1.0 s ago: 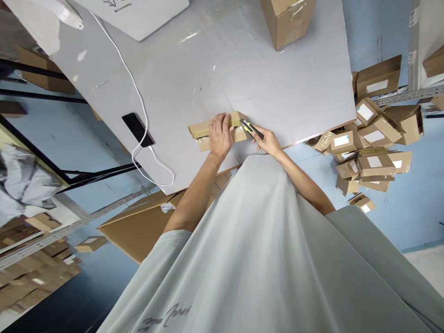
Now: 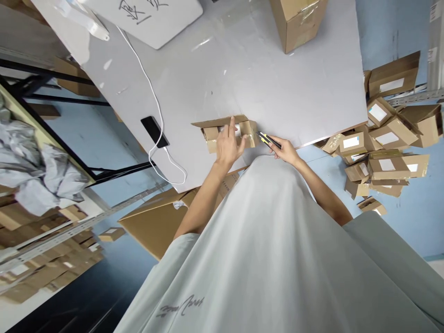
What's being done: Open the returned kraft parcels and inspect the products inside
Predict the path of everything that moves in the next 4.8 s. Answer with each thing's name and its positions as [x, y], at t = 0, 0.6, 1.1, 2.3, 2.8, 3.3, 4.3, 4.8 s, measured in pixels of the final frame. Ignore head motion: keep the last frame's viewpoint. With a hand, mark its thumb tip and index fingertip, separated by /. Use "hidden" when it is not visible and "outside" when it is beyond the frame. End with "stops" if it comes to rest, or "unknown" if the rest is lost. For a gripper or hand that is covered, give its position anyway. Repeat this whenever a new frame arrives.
small kraft parcel box: [226, 134] [228, 136] [229, 138] [224, 137] [224, 138] [225, 137] [226, 133] [235, 138]
yellow and black utility knife: [269, 141] [265, 138] [266, 141] [279, 128] [284, 120] [286, 122] [291, 127] [291, 127]
left hand: [247, 136]/[237, 120] [250, 148]/[240, 118] [251, 149]/[239, 120] [249, 147]/[246, 143] [213, 154]/[214, 147] [210, 147]/[201, 135] [208, 148]/[197, 134] [237, 162]/[218, 130]
right hand: [265, 142]/[264, 137] [263, 140]/[260, 134] [266, 143]/[259, 138] [281, 134]/[278, 123] [276, 126]/[278, 109] [241, 116]/[242, 109] [254, 131]/[250, 111] [254, 139]/[252, 135]

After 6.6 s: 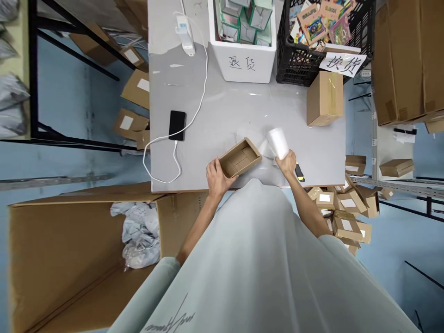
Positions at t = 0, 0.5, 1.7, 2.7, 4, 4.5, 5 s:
small kraft parcel box: [239, 159] [271, 151] [330, 158] stops
white foam wrapping sheet: [278, 142] hidden [276, 148] [245, 155] [264, 161] [267, 158] [261, 159]
left hand: [240, 173]/[217, 156] [263, 170]/[243, 140] [267, 158]/[261, 147] [239, 159]/[241, 158] [251, 162]/[245, 155] [244, 163]/[242, 150] [243, 163]/[238, 153]
right hand: [277, 158]/[286, 151] [300, 156]/[299, 146] [275, 159]/[283, 149] unknown

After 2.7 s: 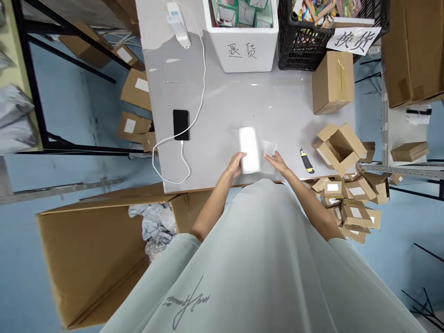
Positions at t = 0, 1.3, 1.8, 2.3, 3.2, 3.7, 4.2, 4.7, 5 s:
white foam wrapping sheet: [253, 150] [272, 154] [274, 151] [269, 153] [259, 155] [282, 151] [289, 148] [277, 149] [270, 151]
green product box: hidden hidden hidden hidden [240, 153] [254, 153] [252, 153] [251, 153] [248, 150]
left hand: [247, 154]/[248, 153] [258, 156]/[251, 149] [252, 157]/[248, 145] [251, 158]/[244, 148] [241, 163]/[235, 149] [256, 159]/[250, 148] [254, 158]/[246, 147] [255, 158]/[248, 147] [257, 162]/[245, 148]

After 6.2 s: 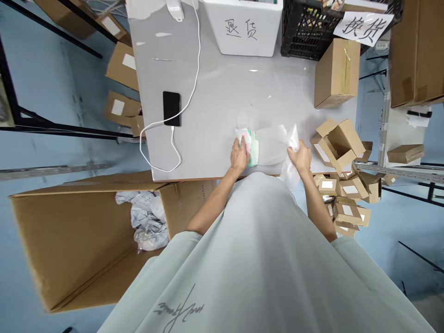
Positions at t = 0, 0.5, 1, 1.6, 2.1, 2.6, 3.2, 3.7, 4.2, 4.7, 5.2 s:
white foam wrapping sheet: [279, 150] [265, 142] [230, 154] [302, 152] [423, 158] [328, 139] [334, 143] stops
green product box: [250, 147] [250, 147] [250, 148] [262, 146] [261, 146] [260, 146] [260, 145] [255, 144] [248, 142] [257, 143] [273, 152]
left hand: [251, 152]/[245, 137] [249, 153]/[249, 148] [254, 153]/[243, 139] [269, 149]/[253, 134] stops
right hand: [290, 148]/[293, 147] [269, 153]/[269, 144] [264, 157]/[263, 150] [298, 158]/[295, 157] [409, 159]/[403, 152] [325, 146]/[323, 143] [337, 155]/[333, 147] [309, 144]/[310, 138] [265, 157]/[265, 141] [280, 141]/[274, 137] [293, 138]/[286, 134]

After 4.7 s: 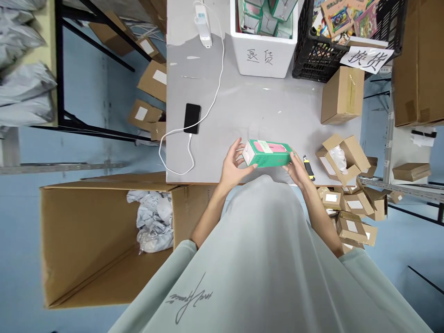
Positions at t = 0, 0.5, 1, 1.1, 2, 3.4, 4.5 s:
green product box: [267, 154] [282, 162] [279, 156] [281, 154] [286, 154] [280, 161] [266, 164]
left hand: [258, 166]/[242, 138] [257, 151]/[272, 160] [276, 175]/[269, 154] [275, 174]/[266, 152] [278, 174]/[268, 154] [272, 177]/[265, 156] [253, 174]/[254, 159]
right hand: [288, 153]/[283, 149] [301, 150]/[294, 147] [292, 151]/[292, 137] [288, 152]/[292, 136] [299, 145]/[302, 135] [294, 160]/[296, 144] [285, 168]/[284, 156]

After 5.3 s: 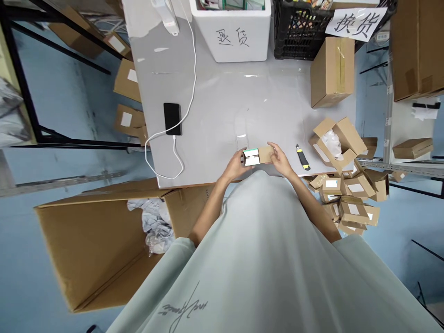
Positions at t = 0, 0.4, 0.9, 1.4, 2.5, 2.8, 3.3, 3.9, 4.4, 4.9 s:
green product box: [254, 156] [247, 163] [246, 160] [245, 151] [254, 155] [263, 156] [255, 155] [250, 152] stops
light blue bottle: hidden hidden hidden hidden hidden hidden [278, 146] [271, 142] [275, 154] [271, 156]
left hand: [255, 166]/[249, 150] [254, 163]/[256, 155] [253, 157]/[258, 151] [257, 148]/[257, 142] [267, 158]/[264, 136] [272, 161]/[272, 138] [253, 166]/[253, 151] [259, 158]/[255, 140] [258, 165]/[267, 161] [269, 174]/[264, 157]
right hand: [267, 151]/[266, 142] [259, 164]/[256, 164] [258, 164]/[255, 159] [262, 147]/[258, 147] [269, 152]/[266, 148] [277, 153]/[272, 145] [285, 146]/[287, 135] [292, 127]/[292, 123] [292, 123]/[279, 117] unknown

